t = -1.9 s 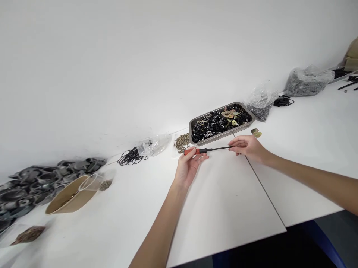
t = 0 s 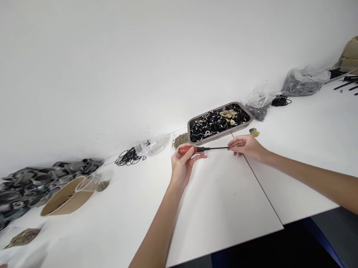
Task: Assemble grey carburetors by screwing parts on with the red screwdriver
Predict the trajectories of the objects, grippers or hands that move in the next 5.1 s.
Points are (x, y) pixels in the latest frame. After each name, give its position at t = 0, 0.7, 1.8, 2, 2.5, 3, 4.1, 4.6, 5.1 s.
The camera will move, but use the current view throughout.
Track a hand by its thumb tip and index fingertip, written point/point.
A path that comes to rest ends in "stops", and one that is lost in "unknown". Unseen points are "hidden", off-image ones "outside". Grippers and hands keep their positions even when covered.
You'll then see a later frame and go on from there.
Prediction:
red-handled screwdriver: (200, 149) (202, 148) (220, 154) (221, 154) (222, 157) (195, 152) (220, 162) stops
left hand: (196, 147)/(193, 146) (198, 148)/(197, 147) (220, 162)/(218, 158) (221, 163)/(219, 158) (220, 166)/(219, 161) (212, 157)/(199, 169) (227, 171)/(214, 177) stops
right hand: (229, 150)/(229, 147) (227, 149)/(228, 145) (228, 146)/(228, 146) (226, 152)/(226, 149) (226, 159)/(227, 155) (225, 169)/(220, 165) (223, 161)/(221, 154) (225, 162)/(222, 158) (225, 161)/(224, 159)

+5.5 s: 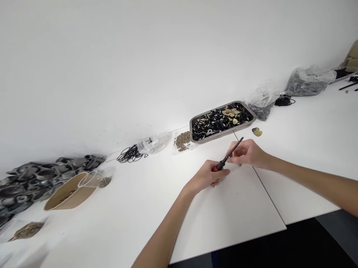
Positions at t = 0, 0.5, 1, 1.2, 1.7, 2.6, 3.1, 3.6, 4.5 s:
red-handled screwdriver: (224, 161) (224, 160) (223, 160) (223, 160) (223, 162) (223, 162) (223, 162) (199, 155) (198, 153)
left hand: (230, 172)/(217, 177) (231, 172)/(216, 177) (230, 171)/(216, 176) (231, 171)/(216, 176) (232, 172)/(217, 176) (231, 172)/(217, 176) (231, 173)/(218, 177) (197, 159)/(191, 162) (196, 156)/(193, 160)
right hand: (228, 162)/(227, 158) (229, 158)/(228, 155) (233, 146)/(233, 144) (236, 140)/(237, 139) (243, 128)/(242, 129) (241, 130)/(240, 131) (242, 130)/(240, 131) (241, 132)/(240, 131) (229, 152)/(230, 152)

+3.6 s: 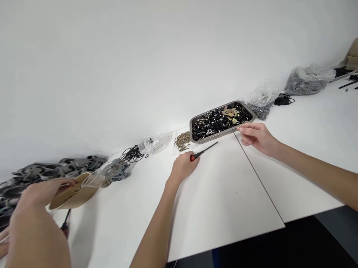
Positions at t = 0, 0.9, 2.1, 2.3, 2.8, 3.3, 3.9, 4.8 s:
red-handled screwdriver: (199, 154) (195, 153) (192, 152) (193, 152) (198, 149) (195, 150) (189, 154) (190, 150)
left hand: (198, 158)/(191, 162) (196, 156)/(193, 159) (195, 155)/(193, 159) (195, 155)/(192, 159) (196, 154)/(193, 158) (196, 154)/(193, 158) (197, 154)/(195, 157) (136, 151)/(131, 148)
right hand: (240, 131)/(239, 131) (228, 151)/(230, 151) (249, 103)/(247, 105) (287, 42)/(287, 38) (282, 99)/(281, 98) (281, 96)/(278, 95) (249, 135)/(247, 141) (249, 144)/(249, 151)

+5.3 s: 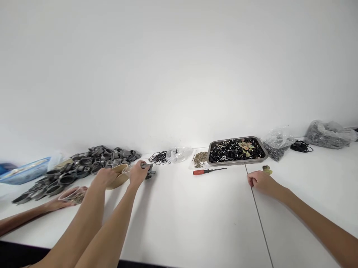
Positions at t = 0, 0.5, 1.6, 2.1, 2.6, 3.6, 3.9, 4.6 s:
grey carburetor: (147, 170) (224, 182) (236, 200) stops
left hand: (152, 163)/(150, 163) (225, 181)/(224, 172) (228, 200)/(233, 186) (211, 177)/(214, 177) (212, 178)/(215, 177) (211, 179)/(215, 177) (212, 179)/(215, 177) (212, 173)/(213, 169)
right hand: (256, 181)/(254, 187) (257, 181)/(253, 187) (256, 181)/(252, 187) (256, 180)/(253, 187) (256, 181)/(253, 187) (212, 158)/(210, 158) (217, 152)/(215, 150) (219, 156)/(217, 154)

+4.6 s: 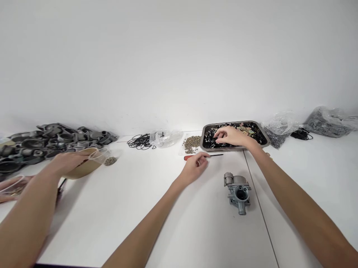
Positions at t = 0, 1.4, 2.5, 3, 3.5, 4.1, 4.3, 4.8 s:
black lever with brass shaft: hidden hidden hidden hidden (222, 124) (242, 115) (240, 119) (228, 126)
left hand: (208, 161)/(209, 157) (205, 158)/(205, 160) (205, 159)/(205, 160) (206, 159)/(205, 161) (206, 158)/(205, 161) (206, 158)/(205, 160) (201, 162)/(205, 157) (211, 138)/(207, 128)
right hand: (217, 142)/(214, 139) (218, 137)/(214, 136) (222, 133)/(220, 134) (219, 140)/(214, 141) (221, 127)/(218, 126) (244, 122)/(240, 111) (239, 124)/(237, 116) (228, 132)/(223, 124)

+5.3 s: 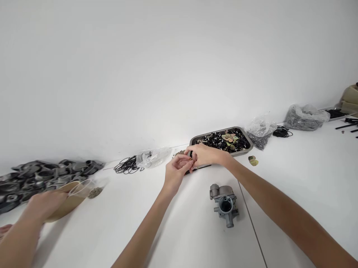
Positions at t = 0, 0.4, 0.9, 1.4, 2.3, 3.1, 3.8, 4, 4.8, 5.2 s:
black lever with brass shaft: (191, 155) (194, 175) (181, 166) (184, 167) (189, 167) (191, 193) (200, 204) (206, 204) stops
small round black cap: hidden hidden (200, 156) (187, 172) (189, 165) hidden hidden hidden hidden hidden
left hand: (195, 160)/(190, 159) (196, 170)/(192, 168) (183, 162)/(178, 161) (186, 164)/(183, 163) (190, 170)/(189, 162) (191, 190)/(186, 192) (203, 202)/(196, 203) (206, 202)/(199, 204) (203, 204)/(196, 206) (204, 204)/(197, 204)
right hand: (193, 166)/(185, 160) (213, 147)/(211, 143) (203, 160)/(199, 157) (191, 177)/(192, 174) (191, 170)/(191, 168) (210, 184)/(209, 196) (211, 181)/(211, 194) stops

